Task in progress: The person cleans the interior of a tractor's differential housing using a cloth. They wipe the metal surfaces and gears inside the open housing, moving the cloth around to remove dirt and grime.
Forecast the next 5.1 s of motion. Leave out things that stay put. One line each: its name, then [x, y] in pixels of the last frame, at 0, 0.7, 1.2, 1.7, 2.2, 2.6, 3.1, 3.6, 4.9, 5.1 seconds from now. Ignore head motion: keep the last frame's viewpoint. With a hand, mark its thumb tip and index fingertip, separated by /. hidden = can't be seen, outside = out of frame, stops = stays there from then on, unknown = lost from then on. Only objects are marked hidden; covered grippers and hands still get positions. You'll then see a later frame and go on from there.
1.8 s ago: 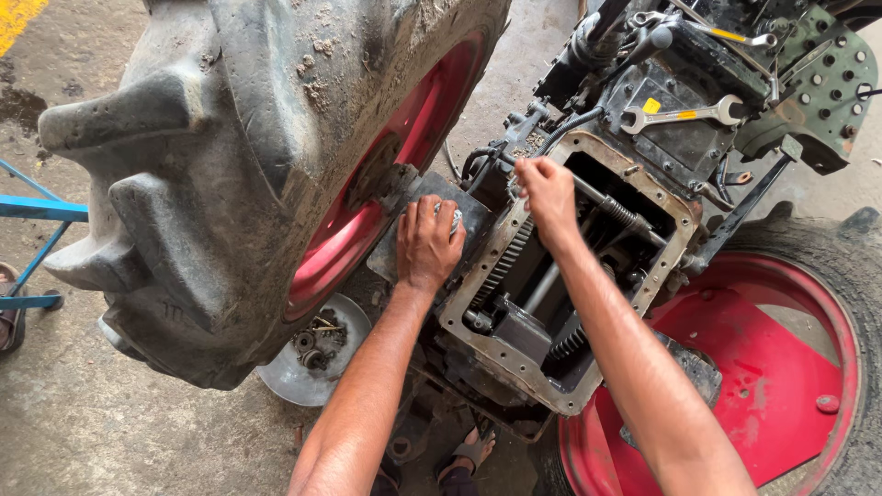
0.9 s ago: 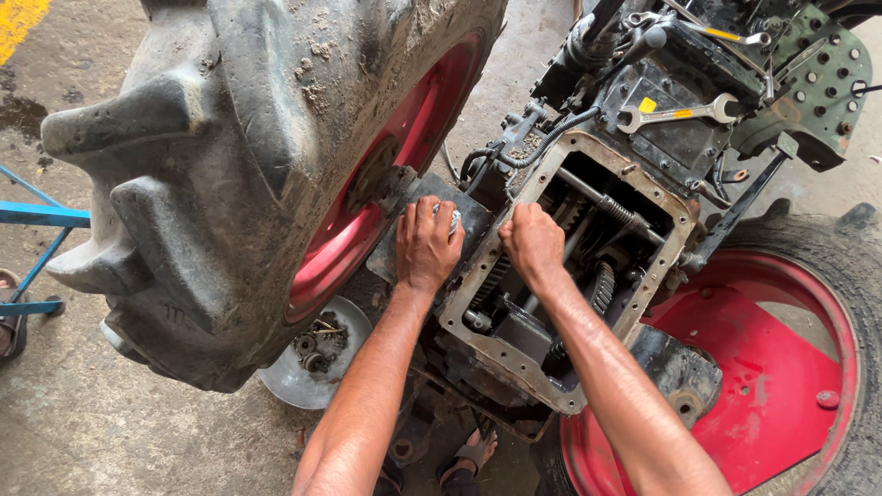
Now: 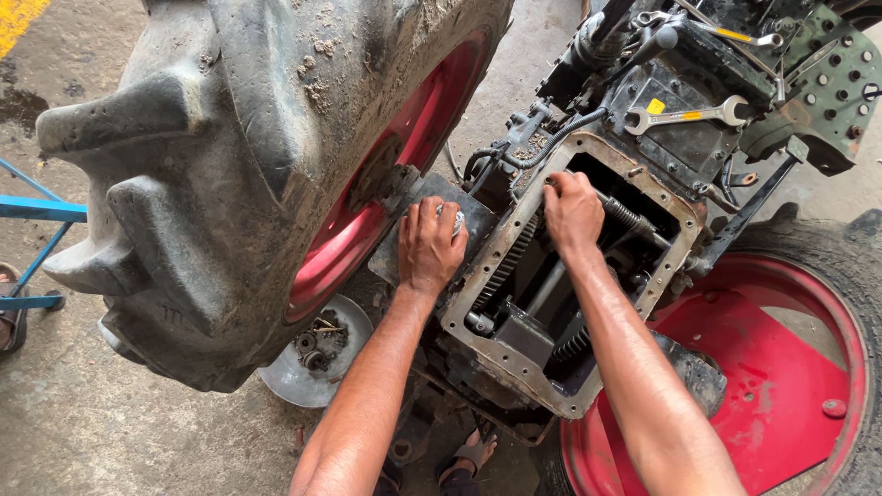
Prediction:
crumpled light grey cloth: [453, 220] [476, 224] [488, 193] [478, 189] [622, 124] [539, 171] [480, 263] [431, 333] [428, 321] [455, 293]
left hand: [461, 222]/[452, 212] [475, 230]/[477, 204] [488, 191]/[487, 175] [496, 191]/[477, 145] [492, 189]/[482, 155] [491, 190]/[482, 160] [488, 188]/[480, 163] [489, 190]/[478, 167] stops
right hand: [547, 185]/[554, 181] [566, 125]/[563, 141] [553, 166]/[550, 161] [479, 189]/[475, 172] [617, 144]/[633, 117] [551, 189]/[544, 175] [491, 284]/[484, 262] [421, 349]/[412, 341] [439, 330]/[429, 308] [457, 302]/[461, 287]

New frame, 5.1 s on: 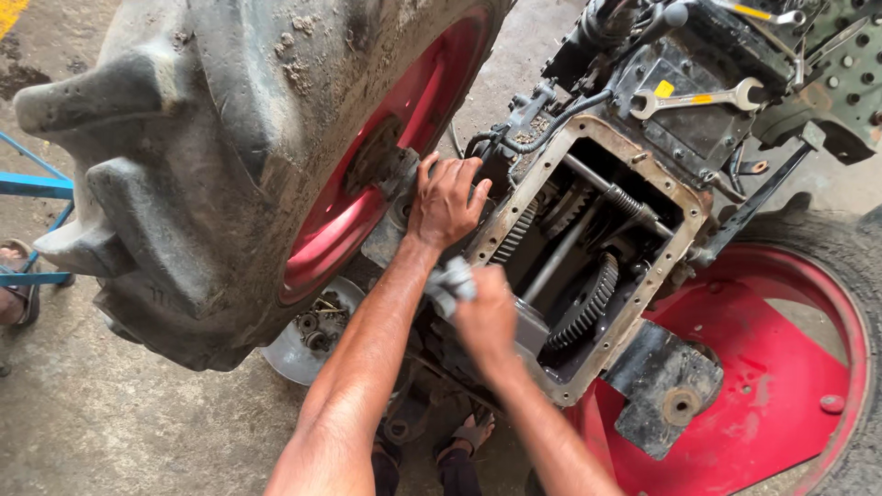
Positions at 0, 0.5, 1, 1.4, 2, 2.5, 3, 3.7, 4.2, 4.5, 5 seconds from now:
crumpled light grey cloth: [451, 285] [474, 268] [438, 302] [433, 310] [518, 199] [492, 162] stops
left hand: [485, 183]/[477, 164] [483, 183]/[474, 164] [485, 183]/[477, 163] [485, 184]/[477, 165] [491, 192]/[484, 168] [468, 181]/[468, 155] stops
right hand: [453, 294]/[457, 279] [487, 278]/[481, 250] [444, 300]/[447, 293] [437, 321]/[441, 304] [513, 198]/[513, 190] [474, 263]/[471, 253] [453, 287]/[456, 285] [504, 222]/[504, 213] [518, 186]/[520, 183] [511, 189]/[510, 184] [525, 160]/[526, 168]

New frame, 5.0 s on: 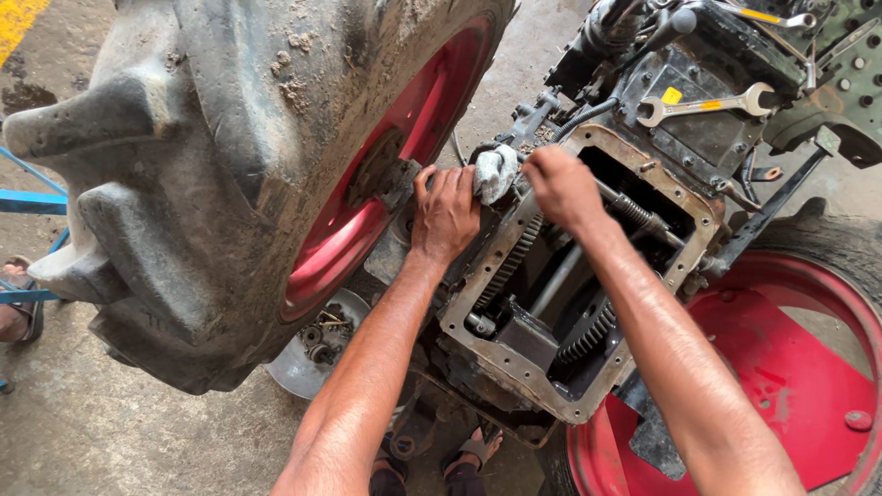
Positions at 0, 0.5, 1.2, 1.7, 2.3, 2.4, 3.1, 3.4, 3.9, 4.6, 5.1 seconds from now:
right hand: [530, 170]/[531, 178] [537, 189]/[535, 187] [530, 198]/[528, 193] [514, 181]/[513, 181] [532, 172]/[527, 169] [528, 179]/[526, 180] [552, 149]/[552, 150] [561, 141]/[565, 143] [564, 143]/[564, 140] [552, 126]/[553, 126] [557, 146]/[561, 143]

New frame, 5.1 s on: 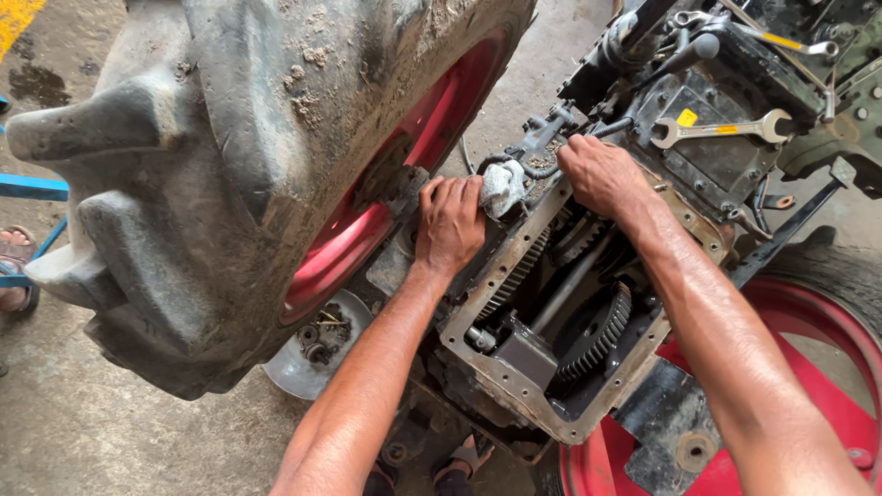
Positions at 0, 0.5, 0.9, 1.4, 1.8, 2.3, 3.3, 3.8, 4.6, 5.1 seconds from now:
right hand: [568, 165]/[572, 162] [559, 173]/[564, 177] [556, 146]/[550, 145] [560, 182]/[558, 181] [545, 134]/[550, 135] [537, 208]/[538, 206] [517, 224]/[518, 226] [519, 229]/[505, 220] [523, 225]/[524, 226] [511, 223]/[508, 216]

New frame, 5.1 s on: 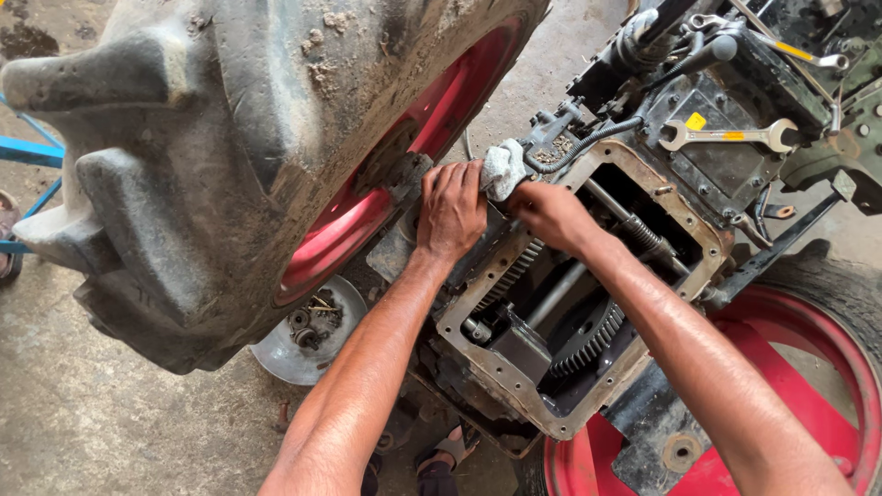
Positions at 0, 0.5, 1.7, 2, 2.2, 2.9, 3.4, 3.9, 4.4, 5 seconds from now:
crumpled light grey cloth: [504, 169] [503, 168] [522, 150] [523, 214] [496, 258] [414, 480] [473, 365] [539, 429] [566, 472] [556, 418]
left hand: [478, 187]/[479, 161] [479, 186]/[479, 160] [500, 191]/[481, 144] [500, 188]/[485, 150] [500, 186]/[487, 152] [503, 274]/[515, 258] [443, 374]/[456, 356] [466, 396]/[481, 384] [509, 435]/[525, 406] [482, 424]/[508, 407]
right hand: [515, 215]/[512, 208] [526, 219]/[524, 220] [530, 148]/[527, 130] [534, 227]/[533, 215] [478, 295]/[488, 276] [424, 483]/[416, 472] [473, 386]/[468, 362] [540, 451]/[536, 433] [569, 476]/[574, 460] [557, 423]/[561, 406]

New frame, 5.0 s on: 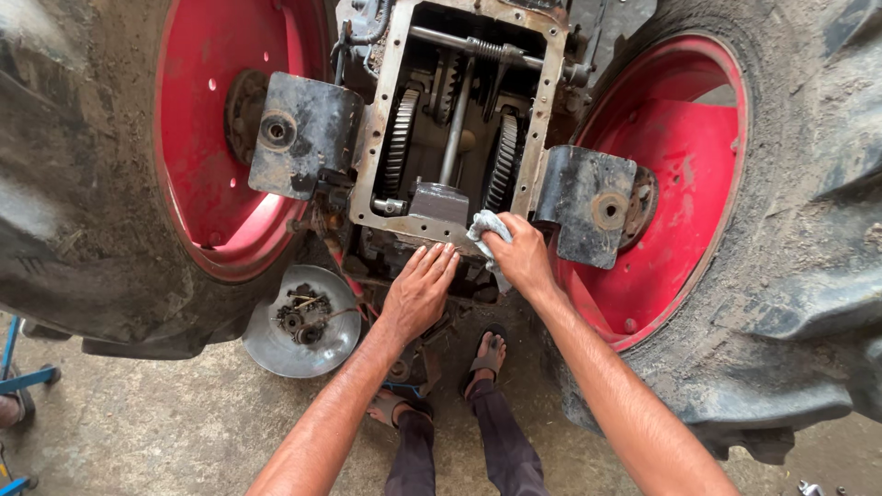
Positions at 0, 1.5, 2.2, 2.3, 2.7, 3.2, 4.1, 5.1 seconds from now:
crumpled light grey cloth: [487, 233] [471, 246] [463, 342] [468, 345] [496, 379] [486, 360] [395, 329] [383, 341]
left hand: [440, 283]/[452, 254] [442, 288]/[454, 264] [439, 265]/[437, 272] [438, 266]/[433, 275] [420, 269]/[411, 278] [447, 361]/[459, 364] [390, 313]/[387, 309] [373, 328]/[373, 327]
right hand: [487, 233]/[488, 222] [469, 275]/[456, 241] [461, 323]/[463, 322] [461, 331]/[461, 330] [485, 357]/[484, 358] [505, 364]/[495, 352] [450, 250]/[432, 239] [442, 330]/[447, 322]

